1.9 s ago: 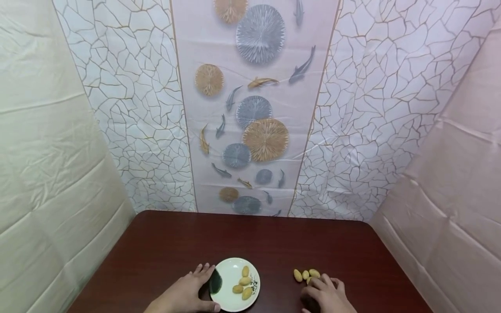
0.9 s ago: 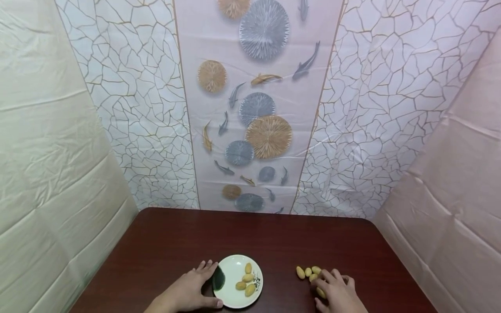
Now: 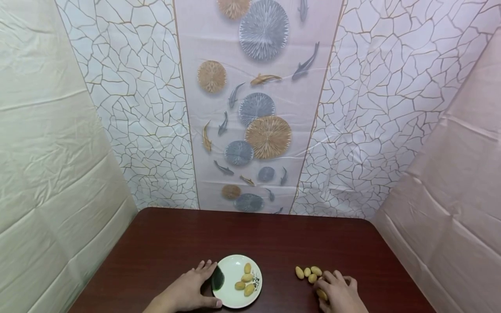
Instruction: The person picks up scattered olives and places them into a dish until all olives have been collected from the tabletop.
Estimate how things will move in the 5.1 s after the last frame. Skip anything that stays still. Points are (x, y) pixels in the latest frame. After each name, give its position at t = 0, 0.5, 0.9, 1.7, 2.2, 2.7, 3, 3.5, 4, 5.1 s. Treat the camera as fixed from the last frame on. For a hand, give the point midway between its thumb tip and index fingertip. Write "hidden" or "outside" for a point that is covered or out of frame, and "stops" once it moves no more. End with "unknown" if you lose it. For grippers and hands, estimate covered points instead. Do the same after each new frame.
yellow olive: (322, 295) (322, 295) (320, 292) (312, 287) (307, 285) (300, 284) (297, 283) (292, 280) (285, 279) (269, 279)
right hand: (319, 295) (319, 295) (318, 293) (311, 288) (306, 283) (299, 282) (296, 282) (292, 278) (286, 280) (270, 280)

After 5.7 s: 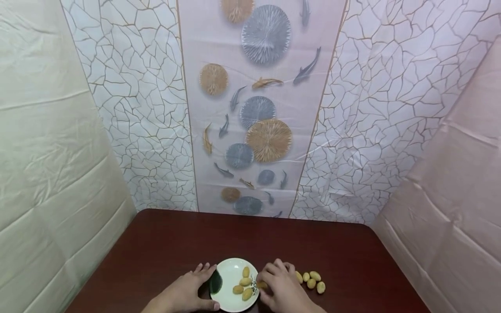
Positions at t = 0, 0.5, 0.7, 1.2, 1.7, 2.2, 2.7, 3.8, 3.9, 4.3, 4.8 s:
yellow olive: (262, 284) (259, 284) (255, 284) (250, 287) (247, 291) (242, 295) (239, 298) stops
right hand: (263, 286) (260, 286) (257, 286) (250, 287) (246, 291) (243, 296) (242, 295) (254, 292) (255, 292) (261, 290) (269, 291)

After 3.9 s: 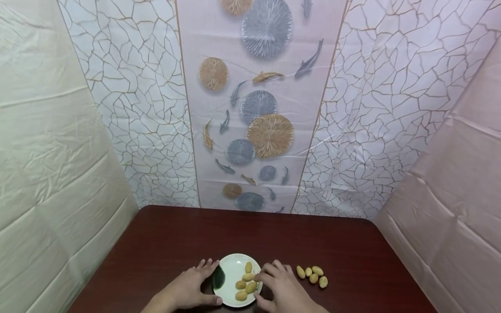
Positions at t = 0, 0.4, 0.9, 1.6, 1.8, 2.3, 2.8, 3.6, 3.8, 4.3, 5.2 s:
yellow olive: (301, 272) (301, 272) (301, 272) (301, 272) (301, 272) (301, 272) (301, 272) (299, 269) (299, 270) (297, 270) (279, 267)
right hand: (258, 288) (264, 286) (271, 287) (285, 285) (288, 285) (297, 282) (302, 278) (300, 273) (300, 273) (298, 272) (282, 268)

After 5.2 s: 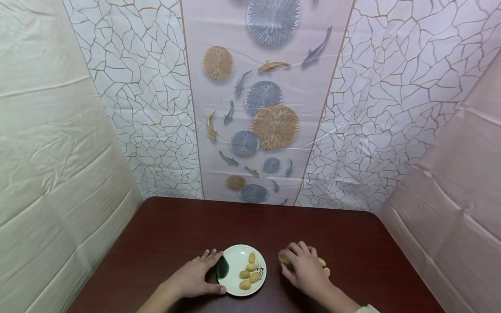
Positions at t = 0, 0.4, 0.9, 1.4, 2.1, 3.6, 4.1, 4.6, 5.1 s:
yellow olive: (283, 259) (273, 260) (262, 261) (251, 262) (245, 262) (242, 267) stops
right hand: (285, 260) (274, 261) (263, 261) (254, 264) (248, 262) (248, 264) (259, 260) (267, 258) (277, 257)

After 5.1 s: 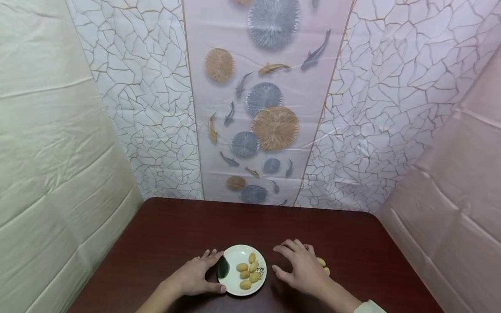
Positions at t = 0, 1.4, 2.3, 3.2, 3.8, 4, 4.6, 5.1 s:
small yellow olive: (311, 263) (311, 263) (311, 263) (310, 263) (310, 263) (310, 263) (310, 263) (294, 261)
right hand: (277, 257) (304, 260) (312, 268) (311, 266) (310, 266) (310, 266) (311, 266) (297, 262)

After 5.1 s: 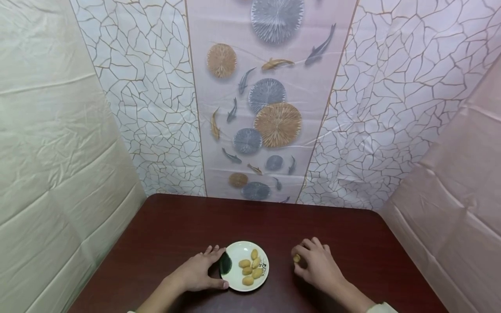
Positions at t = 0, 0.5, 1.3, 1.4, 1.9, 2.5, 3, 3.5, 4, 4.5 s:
small yellow olive: (297, 258) (277, 259) (258, 257) (256, 256) (251, 256) stops
right hand: (299, 260) (279, 260) (261, 256) (259, 256) (255, 253) (265, 252) (285, 257) (306, 264) (319, 270) (320, 269)

